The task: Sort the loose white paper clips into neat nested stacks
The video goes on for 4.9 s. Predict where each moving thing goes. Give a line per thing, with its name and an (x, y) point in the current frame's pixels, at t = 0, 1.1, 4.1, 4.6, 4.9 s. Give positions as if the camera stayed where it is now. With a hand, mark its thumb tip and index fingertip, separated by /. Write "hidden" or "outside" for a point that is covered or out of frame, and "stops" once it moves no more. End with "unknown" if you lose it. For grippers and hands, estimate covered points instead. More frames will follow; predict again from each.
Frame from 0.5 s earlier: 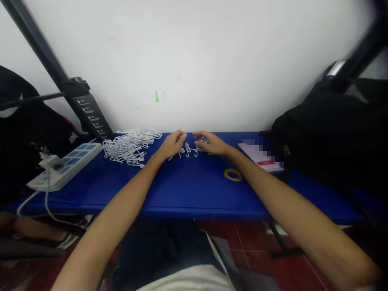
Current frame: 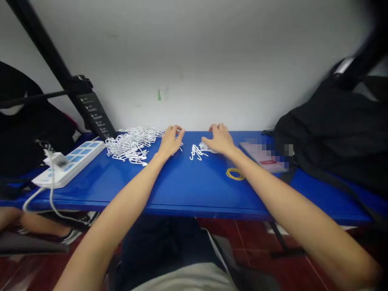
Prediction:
large pile of white paper clips: (132, 145) (138, 145) (137, 141) (139, 145) (141, 147)
nested stack of white paper clips: (199, 150) (200, 145) (200, 145) (200, 145) (199, 141)
left hand: (185, 131)/(184, 132) (144, 124)/(140, 122) (142, 156)/(139, 152) unknown
right hand: (203, 138)/(207, 132) (193, 155)/(192, 145) (194, 152)/(194, 145) (194, 152)/(194, 145) (193, 147)/(191, 137)

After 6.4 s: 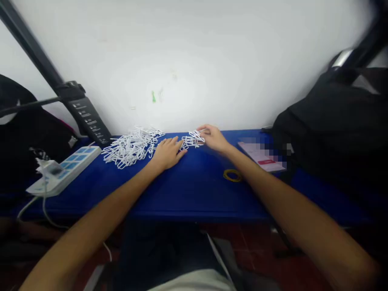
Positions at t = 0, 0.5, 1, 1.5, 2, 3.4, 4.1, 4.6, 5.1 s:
nested stack of white paper clips: (195, 138) (203, 138) (205, 134) (202, 136) (202, 136) (195, 139) (194, 141) (194, 142) (194, 145)
small bunch of white paper clips: (184, 144) (188, 139) (184, 141) (173, 134) (178, 137) (181, 141) (184, 143) (186, 147) (186, 147)
left hand: (183, 149)/(182, 141) (173, 147)/(182, 135) (183, 138)/(183, 138) (171, 130)/(173, 129) (179, 135)/(178, 126) (178, 141)/(180, 139) (184, 140)/(183, 140) (182, 147)/(186, 149) (182, 151)/(184, 152)
right hand: (199, 134)/(196, 131) (206, 139)/(202, 132) (204, 136)/(203, 128) (205, 133)/(203, 131) (204, 139)/(200, 130) (189, 145)/(188, 134) (190, 148)/(185, 135) (192, 149)/(186, 135) (190, 154)/(184, 140)

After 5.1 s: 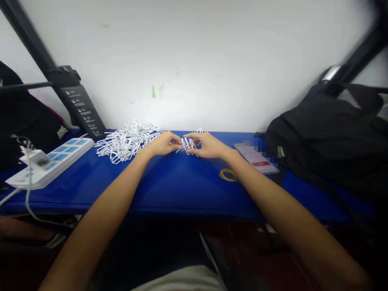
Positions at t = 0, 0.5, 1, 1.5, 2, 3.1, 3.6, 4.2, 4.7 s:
nested stack of white paper clips: (193, 143) (195, 144) (197, 141) (203, 138) (203, 136) (196, 140) (198, 142) (200, 138) (196, 143)
right hand: (189, 152)/(183, 138) (188, 155)/(182, 134) (184, 157)/(180, 133) (204, 143)/(206, 132) (203, 143)/(203, 131) (196, 146)/(191, 134) (199, 151)/(191, 137) (198, 148)/(191, 133) (194, 151)/(187, 137)

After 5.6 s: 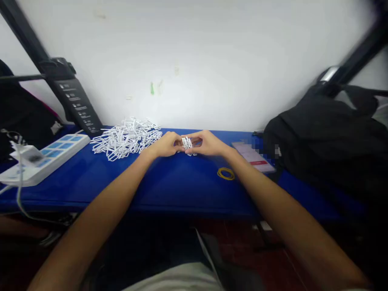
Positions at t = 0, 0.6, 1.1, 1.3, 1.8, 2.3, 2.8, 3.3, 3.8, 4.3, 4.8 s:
nested stack of white paper clips: (189, 145) (190, 142) (192, 141) (192, 141) (195, 139) (201, 136) stops
small bunch of white paper clips: hidden (165, 141) (163, 139) (166, 140) (169, 136) (184, 152) (186, 152) (183, 153) (179, 152) (195, 141) (195, 147)
left hand: (183, 150)/(184, 150) (173, 137)/(171, 136) (162, 137)/(159, 135) (165, 138)/(162, 139) (164, 132)/(167, 132) (182, 148)/(187, 151) (195, 132)/(197, 131) (180, 152)/(185, 153) (176, 153)/(179, 155) (195, 142)/(186, 137) (192, 149)/(194, 145)

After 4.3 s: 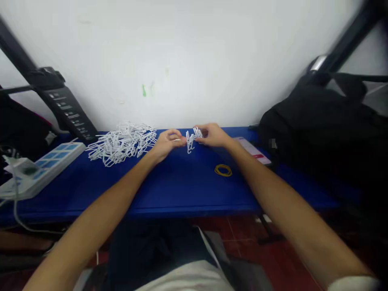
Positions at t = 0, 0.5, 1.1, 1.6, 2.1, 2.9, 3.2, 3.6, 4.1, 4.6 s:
nested stack of white paper clips: (198, 133) (198, 133) (197, 134) (195, 137) (192, 139) (190, 139) (189, 141) (187, 143) stops
small bunch of white paper clips: (190, 141) (191, 146) (189, 148) (175, 141) (174, 143) (179, 143) (182, 144) hidden hidden hidden
left hand: (190, 142)/(181, 138) (188, 149)/(190, 145) (187, 152)/(188, 151) (173, 146)/(173, 145) (173, 147)/(172, 147) (178, 149)/(178, 147) (181, 150)/(182, 149) (183, 149)/(183, 150) (184, 147)/(182, 139) (185, 146)/(183, 138)
right hand: (197, 141)/(192, 135) (197, 141)/(194, 137) (198, 141)/(193, 136) (194, 145)/(188, 133) (191, 149)/(185, 137) (189, 150)/(186, 139) (188, 152)/(184, 142) (187, 153)/(181, 144) stops

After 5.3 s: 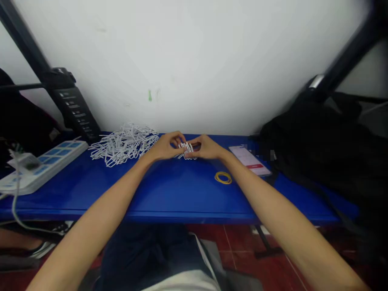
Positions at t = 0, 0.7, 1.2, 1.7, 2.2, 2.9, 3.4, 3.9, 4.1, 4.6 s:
nested stack of white paper clips: (187, 149) (186, 150) (190, 147) (191, 146) (199, 141) (199, 140) (200, 143) (193, 146) (192, 147) (189, 148)
single white paper clip: hidden hidden hidden (160, 131) (179, 152) (184, 147) (177, 144) (186, 148) hidden hidden
left hand: (188, 150)/(186, 144) (191, 147)/(187, 144) (157, 139)/(154, 140) (159, 130)/(160, 131) (176, 149)/(177, 148) (183, 142)/(179, 142) (174, 150)/(174, 148) (183, 151)/(184, 150) (185, 152)/(186, 151) (186, 155)/(185, 155)
right hand: (187, 159)/(181, 151) (186, 158)/(182, 152) (190, 155)/(186, 147) (191, 154)/(187, 146) (197, 148)/(197, 142) (198, 147)/(197, 142) (198, 150)/(196, 144) (193, 155)/(190, 148) (192, 155)/(188, 148) (191, 158)/(184, 145)

